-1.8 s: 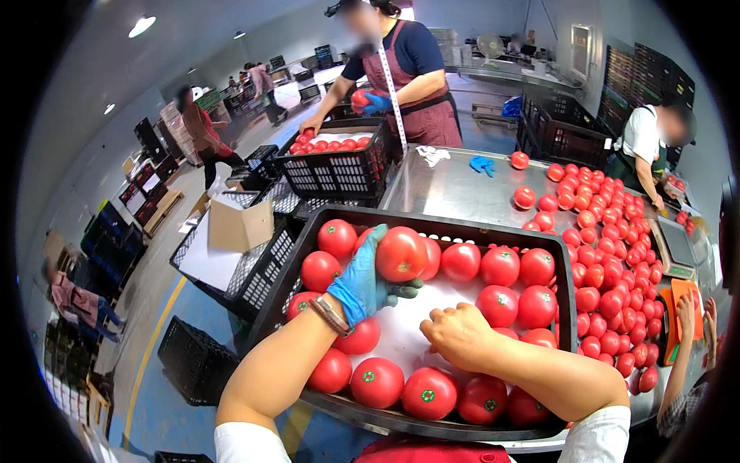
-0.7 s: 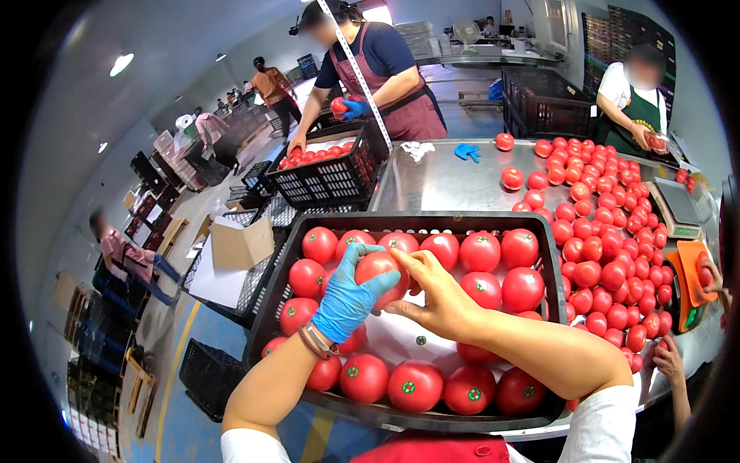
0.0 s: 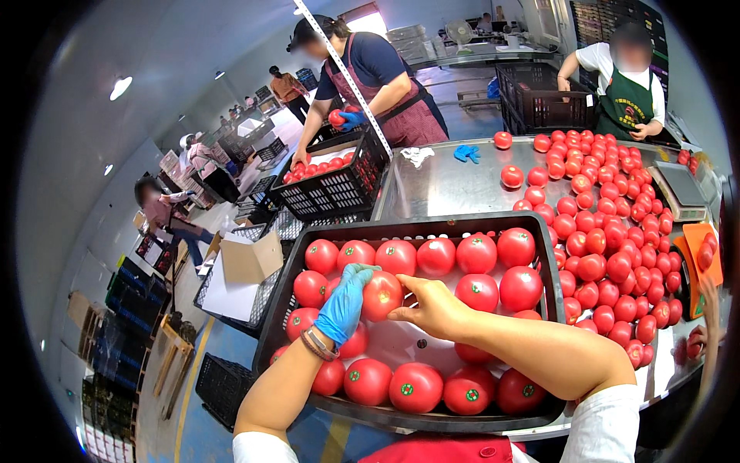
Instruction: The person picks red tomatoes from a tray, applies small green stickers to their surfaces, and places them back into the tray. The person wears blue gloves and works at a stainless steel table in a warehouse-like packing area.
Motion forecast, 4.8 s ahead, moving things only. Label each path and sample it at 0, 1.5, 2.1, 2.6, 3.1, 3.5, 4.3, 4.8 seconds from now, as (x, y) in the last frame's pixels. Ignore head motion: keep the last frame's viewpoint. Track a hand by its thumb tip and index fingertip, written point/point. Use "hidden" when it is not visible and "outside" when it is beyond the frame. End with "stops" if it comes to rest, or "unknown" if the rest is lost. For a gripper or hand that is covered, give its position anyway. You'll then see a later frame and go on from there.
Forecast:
red tomato: (380, 295) (242, 402) (271, 417) outside hidden hidden hidden hidden
red tomato: (353, 340) (353, 340) (353, 340) (353, 340) (353, 340) (353, 340) (368, 324) (388, 296)
small green sticker: hidden (335, 334) (335, 334) (335, 334) (335, 334) (335, 334) (369, 319) (390, 309)
left hand: (366, 277)/(378, 272) (249, 399)/(227, 389) (252, 419)/(252, 412) outside outside (332, 347)/(311, 318) (383, 343)/(365, 303) (406, 320)/(382, 266)
right hand: (389, 315)/(393, 288) (402, 327)/(389, 313) (408, 322)/(398, 314) (416, 331)/(411, 328) (401, 335)/(397, 331) (405, 324)/(404, 320) (404, 323)/(399, 309) (409, 280)/(412, 266)

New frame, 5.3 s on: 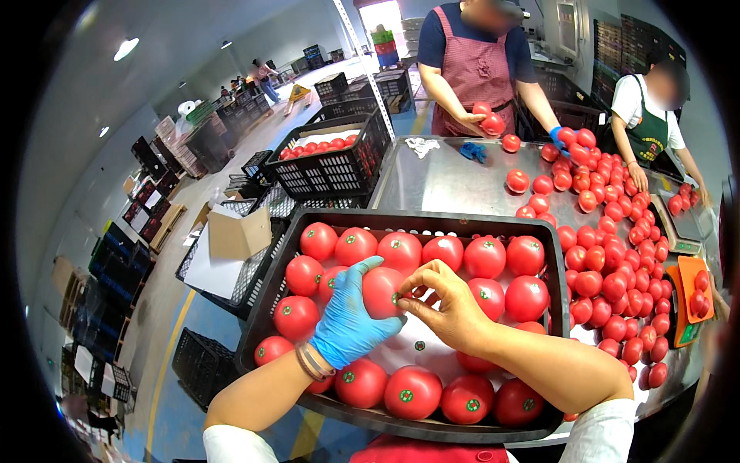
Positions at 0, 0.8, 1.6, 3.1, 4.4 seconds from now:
red tomato: (384, 293) (383, 293) (364, 270) (616, 259) hidden
red tomato: (334, 284) (334, 284) hidden (335, 290) (390, 299)
left hand: (401, 319)/(375, 263) (400, 320)/(374, 262) (332, 247)/(384, 276) (345, 300)/(337, 254) (388, 322)/(389, 270)
right hand: (402, 305)/(405, 290) (403, 310)/(405, 298) (428, 335)/(428, 331) (630, 252)/(624, 252) (391, 317)/(395, 291)

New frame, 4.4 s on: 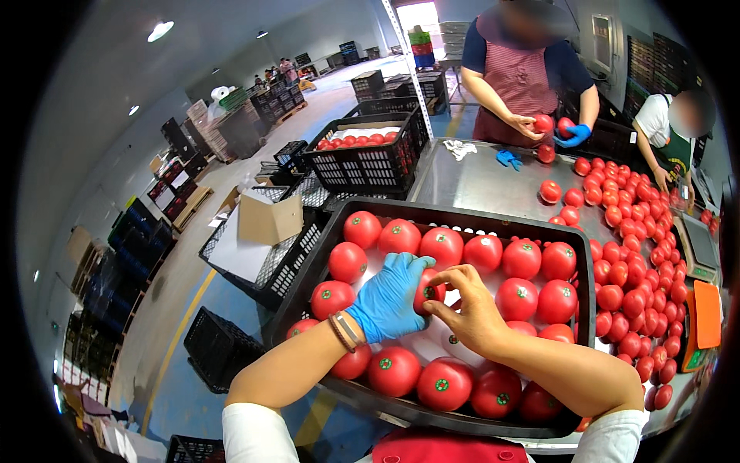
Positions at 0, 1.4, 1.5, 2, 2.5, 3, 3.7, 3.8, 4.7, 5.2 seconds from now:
red tomato: (427, 292) (425, 293) (424, 290) (403, 263) (434, 274) (655, 287) hidden hidden hidden hidden
red tomato: (347, 262) (347, 262) (347, 262) (347, 262) (347, 262) (352, 260) (372, 264) (376, 263) (404, 273) (394, 251)
left hand: (423, 314)/(429, 263) (423, 312)/(429, 261) (423, 311)/(429, 260) (384, 230)/(415, 250) (402, 249)/(423, 286) (360, 254)/(346, 237) (387, 277)/(369, 246) (382, 257)/(374, 240) (399, 263)/(410, 250) (377, 223)/(404, 237)
right hand: (428, 308)/(435, 283) (434, 298)/(438, 289) (435, 298)/(438, 289) (448, 333)/(450, 314) (421, 307)/(441, 236) (664, 277)/(659, 275) (423, 286)/(421, 266) (431, 293)/(431, 273) (424, 284)/(432, 273) (439, 336)/(441, 321)

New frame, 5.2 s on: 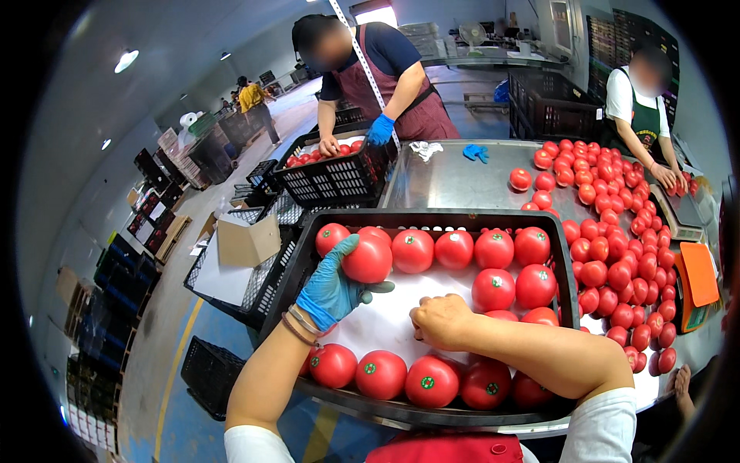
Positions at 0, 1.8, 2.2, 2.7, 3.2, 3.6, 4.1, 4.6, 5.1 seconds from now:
red tomato: hidden (343, 320) (346, 317) (372, 305) (372, 303) (373, 295) (373, 297) (372, 299) (366, 280)
left hand: (346, 233)/(375, 244) (360, 320)/(350, 303) (364, 312)/(358, 301) (375, 300)/(376, 288) (384, 285)/(387, 281) (379, 275)/(388, 270) (379, 274)/(388, 270) (380, 275)/(389, 273) (358, 251)/(371, 254)
right hand: (423, 336)/(424, 321) (641, 197)/(630, 192) (383, 304)/(386, 295) (401, 315)/(402, 292) (401, 317)/(394, 290) (395, 309)/(394, 292) (393, 314)/(390, 293) (392, 310)/(394, 293) (426, 321)/(425, 315)

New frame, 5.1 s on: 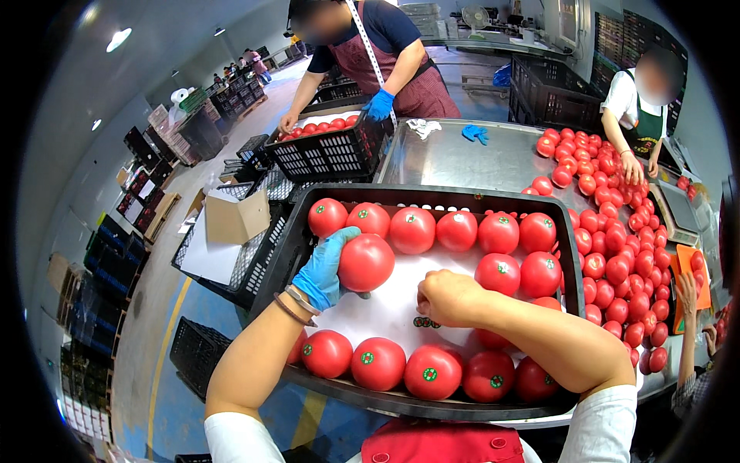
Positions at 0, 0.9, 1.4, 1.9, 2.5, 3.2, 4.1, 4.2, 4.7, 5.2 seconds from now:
red tomato: (365, 262) (399, 251) (612, 208) hidden hidden hidden hidden hidden hidden hidden
red tomato: (378, 363) (378, 363) (378, 363) (375, 363) (372, 271) (381, 272) (382, 274) (383, 274) (374, 257) (383, 254)
small green sticker: (367, 359) hidden hidden hidden (364, 273) (386, 275) hidden hidden hidden hidden
left hand: (355, 229)/(368, 233) (364, 232)/(385, 289) (376, 364)/(380, 343) (381, 383)/(383, 352) (369, 243)/(382, 246) (375, 242)/(385, 246) (379, 243)/(387, 247) (378, 242)/(385, 246) (351, 222)/(383, 241) (361, 228)/(383, 265)
right hand: (424, 306)/(424, 299) (408, 227)/(392, 233) (637, 209)/(620, 200) (636, 197)/(624, 193) (406, 282)/(404, 265) (401, 288)/(398, 275) (405, 284)/(402, 277) (407, 271)/(407, 268) (409, 280)/(401, 242) (407, 239)/(390, 248)

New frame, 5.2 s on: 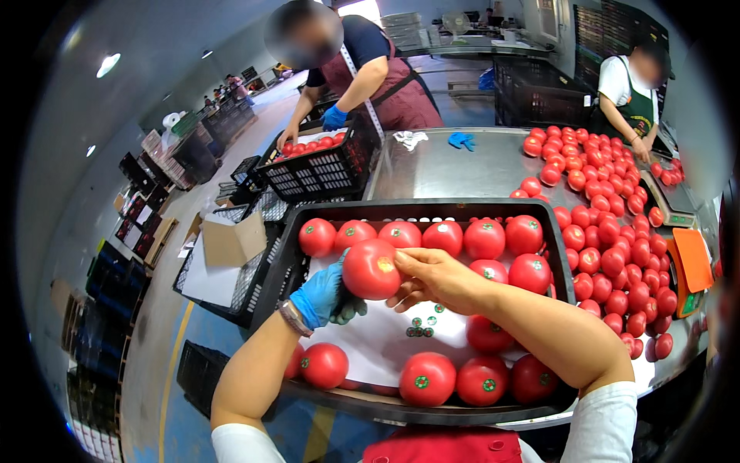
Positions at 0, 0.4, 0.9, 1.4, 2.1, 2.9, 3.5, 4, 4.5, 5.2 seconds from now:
red tomato: (372, 269) (497, 156) (646, 270) hidden hidden hidden hidden hidden hidden hidden
red tomato: (324, 366) (324, 366) (324, 366) (339, 371) (371, 301) (376, 293) (374, 280) (406, 273) (616, 238) hidden
small green sticker: (304, 363) hidden hidden hidden (365, 302) hidden hidden hidden hidden hidden
left hand: (350, 245)/(375, 279) (365, 345)/(347, 345) (360, 367)/(332, 354) (358, 384)/(356, 359) (369, 272)/(377, 273) (370, 261)/(370, 262) (349, 244)/(385, 271) (360, 256)/(389, 292) (386, 395)/(411, 350) (408, 401)/(441, 345)
right hand: (393, 253)/(380, 262) (515, 149)/(486, 147) (654, 255)/(639, 258) (453, 205)/(439, 206) (392, 324)/(389, 289) (406, 277)/(412, 273) (396, 291)/(389, 249) (386, 276)/(386, 252) (630, 228)/(622, 232) (422, 227)/(417, 228)

